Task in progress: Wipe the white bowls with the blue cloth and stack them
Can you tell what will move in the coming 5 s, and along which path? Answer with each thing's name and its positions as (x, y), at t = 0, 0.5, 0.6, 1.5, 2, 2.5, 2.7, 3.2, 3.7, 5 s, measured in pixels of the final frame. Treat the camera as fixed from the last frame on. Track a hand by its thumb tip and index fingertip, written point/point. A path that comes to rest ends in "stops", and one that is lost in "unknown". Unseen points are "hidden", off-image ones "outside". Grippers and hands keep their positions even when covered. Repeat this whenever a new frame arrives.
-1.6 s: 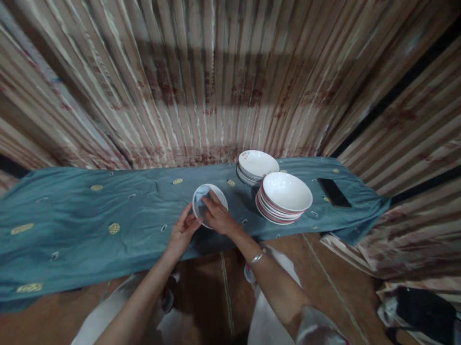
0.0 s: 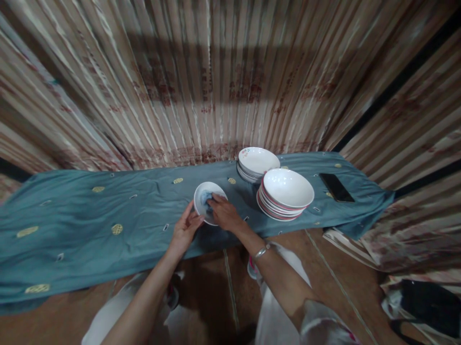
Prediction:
light blue cloth: (205, 202) (211, 211) (211, 214) (206, 188) (218, 187) (213, 206) (208, 209) (200, 205) (203, 200) (204, 226)
left hand: (204, 217)/(195, 200) (204, 214)/(196, 199) (204, 214)/(196, 199) (204, 216)/(195, 200) (204, 218)/(196, 201) (204, 217)/(196, 201) (204, 217)/(196, 200) (204, 217)/(196, 200) (204, 217)/(196, 200) (192, 207)/(189, 200)
right hand: (213, 210)/(206, 203) (215, 215)/(206, 218) (214, 216)/(204, 218) (205, 191)/(201, 183) (218, 194)/(214, 186) (219, 211)/(214, 212) (214, 215)/(207, 217) (205, 212)/(194, 209) (206, 207)/(202, 193) (208, 222)/(195, 219)

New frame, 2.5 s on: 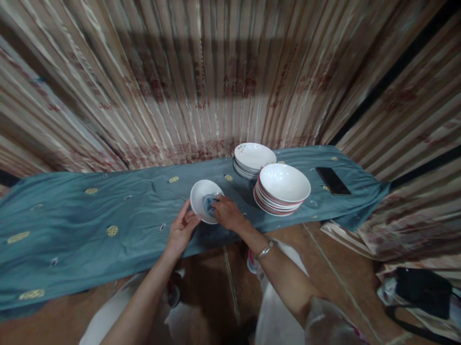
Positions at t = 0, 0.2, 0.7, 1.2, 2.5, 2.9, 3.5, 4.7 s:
light blue cloth: (210, 204) (204, 207) (197, 203) (200, 198) (200, 224) (190, 213) (193, 191) (218, 202)
left hand: (201, 215)/(192, 199) (201, 215)/(192, 199) (201, 215)/(192, 198) (201, 216)/(192, 198) (187, 206)/(185, 199) (187, 208)/(187, 199) (193, 210)/(190, 199) (189, 208)/(186, 199)
right hand: (216, 209)/(211, 210) (211, 213)/(204, 215) (202, 210)/(190, 207) (203, 205)/(198, 191) (205, 220)/(191, 217) (194, 211)/(181, 206) (200, 191)/(191, 182) (228, 202)/(224, 201)

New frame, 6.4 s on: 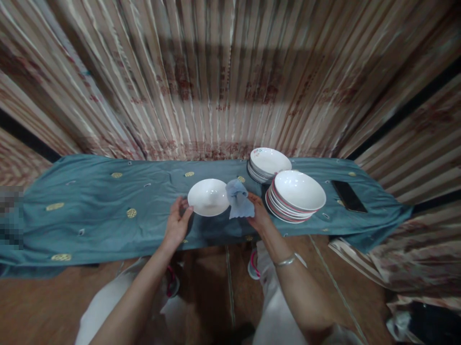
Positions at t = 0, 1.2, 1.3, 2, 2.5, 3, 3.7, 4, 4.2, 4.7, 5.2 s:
small white bowl with blue flower pattern: hidden (208, 195) (207, 195) (203, 200) (199, 199) (197, 200) (191, 196) stops
light blue cloth: (239, 199) (229, 202) (225, 201) (214, 187) (195, 193) (208, 184) (210, 189) (210, 190) (210, 194) (206, 202) (188, 206)
right hand: (240, 196)/(240, 198) (232, 199)/(227, 198) (228, 196)/(226, 192) (215, 196)/(217, 178) (197, 202)/(195, 184) (210, 185)/(209, 175) (211, 186)/(207, 185) (213, 188)/(208, 186) (211, 192)/(211, 187) (201, 210)/(209, 196) (194, 220)/(185, 207)

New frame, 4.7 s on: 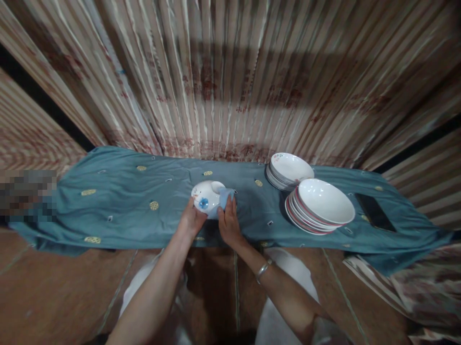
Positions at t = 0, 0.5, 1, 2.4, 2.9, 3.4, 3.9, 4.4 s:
light blue cloth: (224, 201) (208, 204) (203, 199) (204, 178) (228, 180) (233, 189) (230, 205) (226, 213)
left hand: (193, 197)/(203, 190) (196, 197)/(204, 190) (194, 196)/(204, 189) (196, 194)/(213, 186) (196, 193)/(214, 186) (192, 197)/(207, 190) (199, 197)/(203, 192) (200, 198)/(203, 190)
right hand: (219, 209)/(226, 196) (212, 218)/(205, 204) (204, 213)/(196, 199) (209, 183)/(204, 180) (228, 179)/(225, 185) (235, 192)/(228, 195) (230, 209)/(232, 202) (221, 224)/(229, 211)

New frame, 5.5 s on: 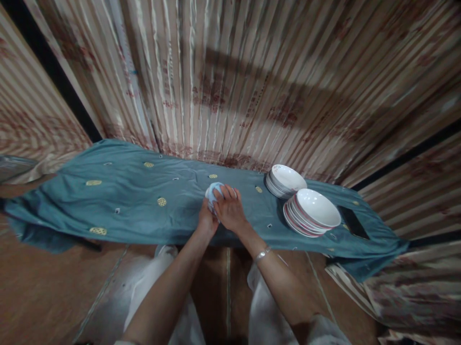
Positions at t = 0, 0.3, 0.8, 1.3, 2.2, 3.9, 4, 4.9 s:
light blue cloth: (212, 195) (218, 187) (235, 193) (237, 196) (221, 208) (231, 187) (231, 188) (232, 206)
right hand: (214, 202)/(212, 191) (221, 186)/(218, 187) (236, 189)/(231, 195) (238, 202)/(234, 197) (224, 221)/(225, 204) (227, 181)/(225, 187) unknown

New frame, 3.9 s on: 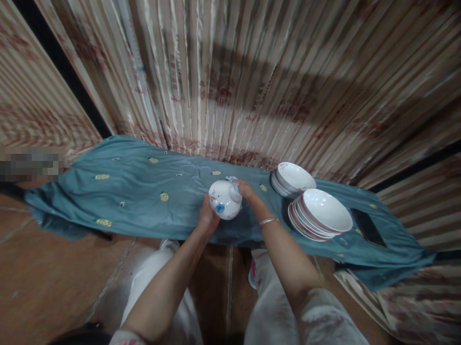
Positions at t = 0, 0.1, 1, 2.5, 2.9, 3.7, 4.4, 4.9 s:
light blue cloth: (233, 184) (233, 186) (234, 204) (234, 195) (239, 197) (229, 195) (237, 196) (238, 203)

